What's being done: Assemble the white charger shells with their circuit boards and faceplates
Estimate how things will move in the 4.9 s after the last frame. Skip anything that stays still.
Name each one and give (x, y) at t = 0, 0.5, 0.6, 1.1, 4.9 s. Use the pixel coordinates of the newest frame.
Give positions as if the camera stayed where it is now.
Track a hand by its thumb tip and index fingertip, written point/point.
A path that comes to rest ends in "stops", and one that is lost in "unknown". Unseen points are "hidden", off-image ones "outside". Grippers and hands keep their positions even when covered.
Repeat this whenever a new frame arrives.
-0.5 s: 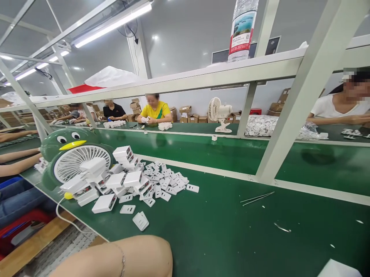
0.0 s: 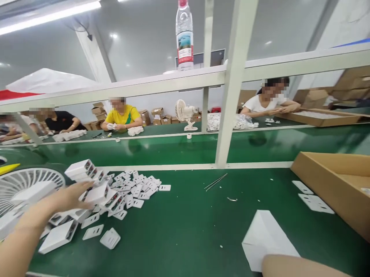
open white charger shell with circuit board: (98, 194) (100, 193) (103, 189) (149, 197) (98, 189)
left hand: (93, 198)/(97, 181) (99, 193)/(105, 184) (105, 189)/(108, 179) (151, 195)/(146, 177) (136, 195)/(113, 155)

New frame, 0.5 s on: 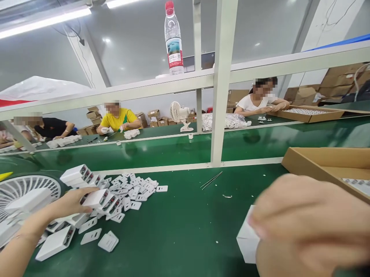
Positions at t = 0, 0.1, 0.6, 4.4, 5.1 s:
open white charger shell with circuit board: (96, 199) (99, 193) (142, 198) (89, 190) (157, 160)
left hand: (95, 198)/(101, 189) (100, 193)/(103, 183) (144, 196)/(139, 178) (126, 194)/(102, 158) (159, 164)/(152, 145)
right hand: (262, 226)/(236, 220) (224, 186)/(214, 187) (207, 184)/(209, 183) (227, 185)/(225, 187) (232, 191)/(228, 195)

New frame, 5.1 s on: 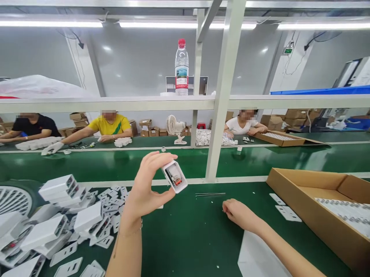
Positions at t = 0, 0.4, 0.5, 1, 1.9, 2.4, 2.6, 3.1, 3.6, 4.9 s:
open white charger shell with circuit board: (175, 176) (173, 175) (172, 173) (178, 176) (183, 180) (182, 179) (181, 179) stops
small curved metal strip: (226, 212) (227, 211) (226, 208) (220, 175) (189, 182) (190, 182) (190, 181) (190, 181) (190, 179) (201, 168)
left hand: (175, 180)/(175, 161) (173, 178)/(174, 160) (172, 178)/(173, 160) (177, 181)/(180, 161) (174, 181)/(186, 165) (173, 180)/(188, 168) (173, 180)/(186, 167) (172, 179)/(186, 168) (172, 179)/(187, 167) (174, 181)/(185, 163)
right hand: (230, 210)/(227, 214) (226, 212)/(230, 214) (224, 213)/(228, 214) (224, 173)/(216, 176) (204, 189)/(192, 186) (203, 188)/(193, 188) (204, 189)/(194, 187) (204, 184)/(194, 185) (203, 187)/(192, 185) (211, 178)/(201, 175)

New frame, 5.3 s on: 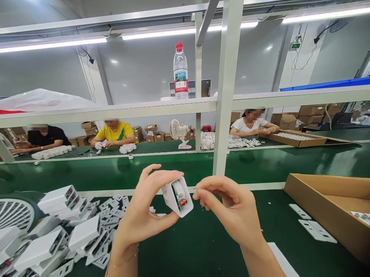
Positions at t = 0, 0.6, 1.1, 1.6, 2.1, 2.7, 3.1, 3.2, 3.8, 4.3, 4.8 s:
open white charger shell with circuit board: (177, 197) (184, 204) (173, 196) (174, 195) (181, 199) (179, 196) (176, 196) stops
small curved metal strip: (195, 191) (198, 187) (184, 200) (184, 196) (189, 197) (193, 195) (187, 200) (185, 200) (183, 200) (187, 193) (191, 187)
left hand: (175, 198)/(181, 177) (180, 204)/(190, 185) (169, 199)/(180, 178) (169, 199)/(181, 178) (178, 198)/(188, 188) (175, 197)/(185, 182) (174, 200)/(178, 178) (174, 200)/(179, 179) (171, 199)/(181, 182) (171, 197)/(184, 182) (172, 197)/(181, 176)
right hand: (200, 190)/(197, 194) (201, 188)/(200, 191) (194, 200)/(184, 205) (193, 199)/(185, 202) (192, 197)/(195, 205) (197, 201)/(196, 198) (200, 204)/(188, 207) (199, 205)/(186, 206) (200, 205)/(185, 205) (201, 208)/(186, 205) (201, 203)/(189, 198)

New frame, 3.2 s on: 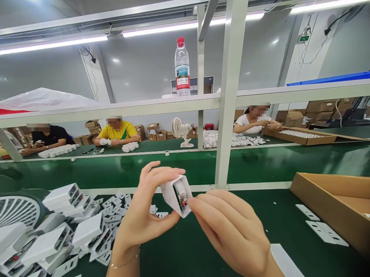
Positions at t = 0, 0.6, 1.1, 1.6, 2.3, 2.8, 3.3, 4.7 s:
open white charger shell with circuit board: (177, 195) (177, 196) (176, 195) (177, 194) (181, 199) (181, 199) (180, 199) (175, 205)
small curved metal strip: (187, 201) (184, 201) (188, 193) (192, 187) (190, 194) (194, 201) (190, 201) (204, 196)
left hand: (175, 200)/(180, 179) (173, 198)/(183, 181) (173, 196)/(185, 182) (173, 197)/(182, 176) (177, 201)/(190, 184) (179, 202)/(183, 182) (177, 201)/(184, 181) (171, 211)/(182, 186)
right hand: (201, 206)/(187, 207) (202, 206)/(186, 206) (203, 209)/(187, 206) (204, 204)/(191, 199) (196, 192)/(193, 199) (204, 199)/(198, 209) (201, 202)/(195, 211) (219, 197)/(207, 203)

